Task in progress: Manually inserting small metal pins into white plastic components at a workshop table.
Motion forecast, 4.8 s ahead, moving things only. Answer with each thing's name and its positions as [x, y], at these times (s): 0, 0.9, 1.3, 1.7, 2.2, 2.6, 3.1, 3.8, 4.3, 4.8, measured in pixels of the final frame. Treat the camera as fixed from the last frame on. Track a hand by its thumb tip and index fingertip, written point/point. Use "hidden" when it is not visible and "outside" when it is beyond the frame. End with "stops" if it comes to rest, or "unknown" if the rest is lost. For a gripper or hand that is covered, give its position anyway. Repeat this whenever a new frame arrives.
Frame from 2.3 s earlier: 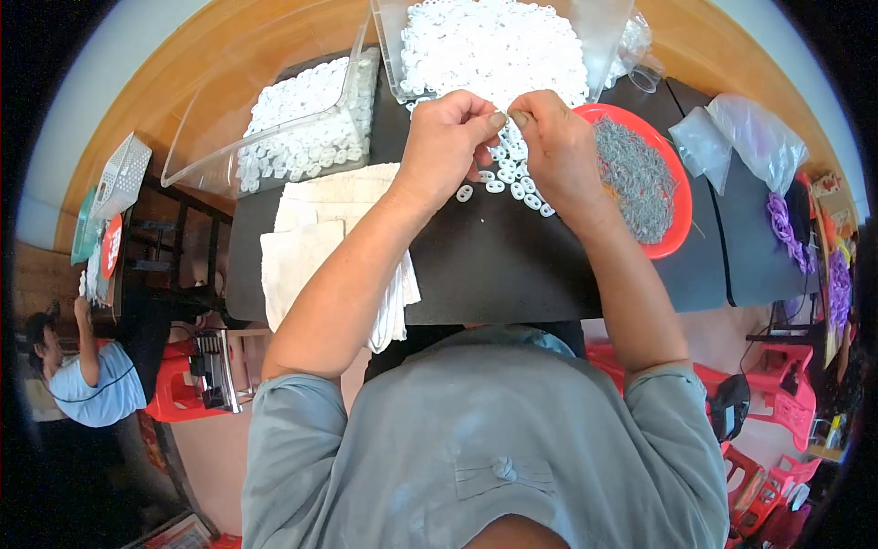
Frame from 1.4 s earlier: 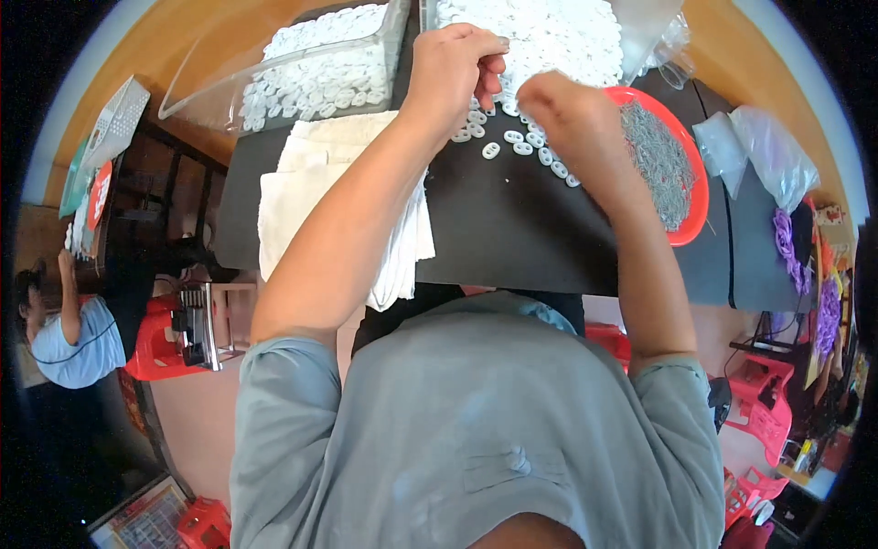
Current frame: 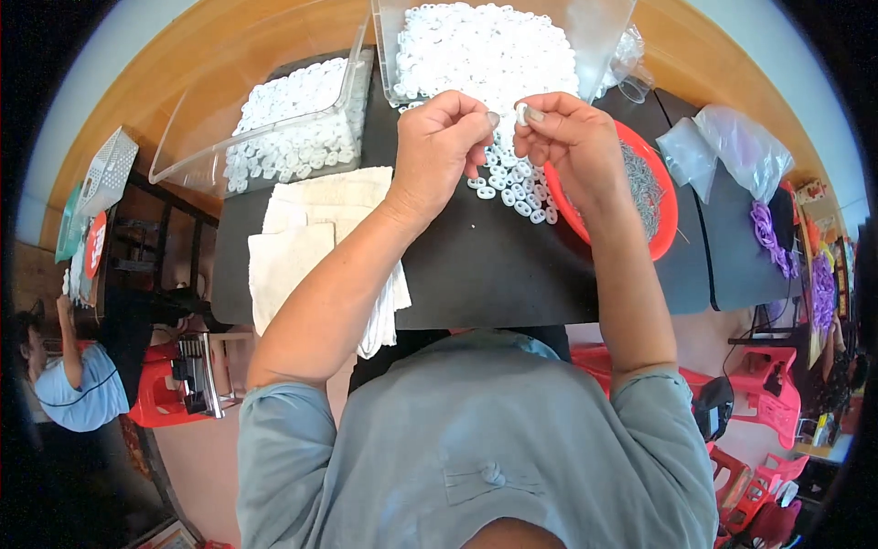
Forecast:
white oval plastic component: [521, 113] [509, 121] [514, 120] [514, 138] [521, 142] [517, 157] [503, 138] hidden hidden hidden
left hand: [491, 116]/[490, 127] [498, 123]/[497, 133] [518, 133]/[512, 120] [523, 153]/[520, 124] [535, 164]/[523, 128] [536, 180]/[519, 140] [519, 154]/[509, 129] [439, 140]/[433, 138] [479, 165]/[472, 137] [492, 154]/[490, 136]
right hand: [533, 111]/[520, 109] [524, 115]/[513, 112] [533, 116]/[522, 126] [531, 130]/[524, 148] [532, 130]/[525, 152] [528, 144]/[529, 164] [519, 137]/[520, 153] [478, 64]/[481, 65] [608, 193]/[607, 170] [620, 174]/[623, 171]

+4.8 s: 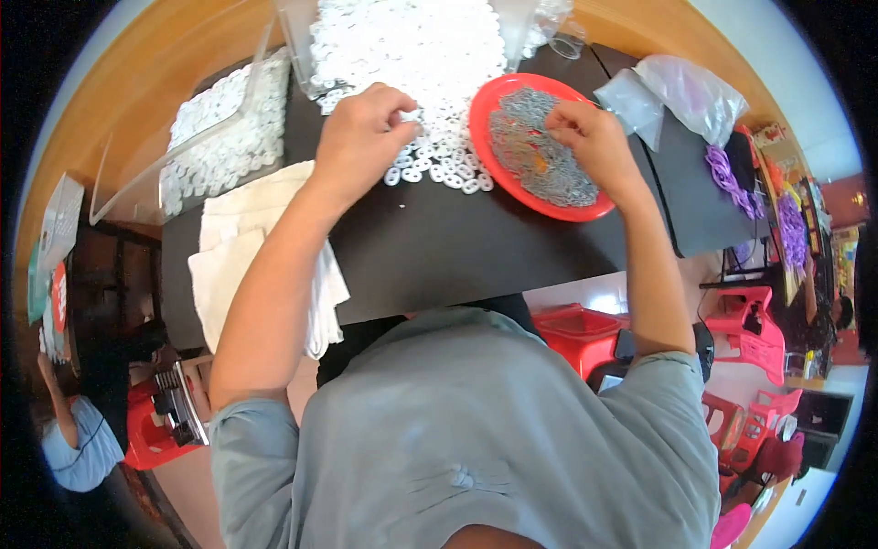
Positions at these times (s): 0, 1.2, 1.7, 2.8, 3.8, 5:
white oval plastic component: [409, 117] [458, 133] [460, 135] [457, 130] [445, 130] [450, 131]
small metal pin: [547, 130] [489, 135] [466, 140] [465, 141] [450, 125] [455, 131]
left hand: [414, 129]/[410, 111] [451, 132]/[455, 135] [458, 134]/[454, 142] [448, 131]/[451, 152] [429, 125]/[427, 149] [438, 128]/[444, 141]
right hand: [557, 129]/[560, 126] [498, 140]/[488, 115] [476, 143]/[463, 120] [477, 142]/[458, 112] [464, 127]/[459, 99] [468, 127]/[469, 101]

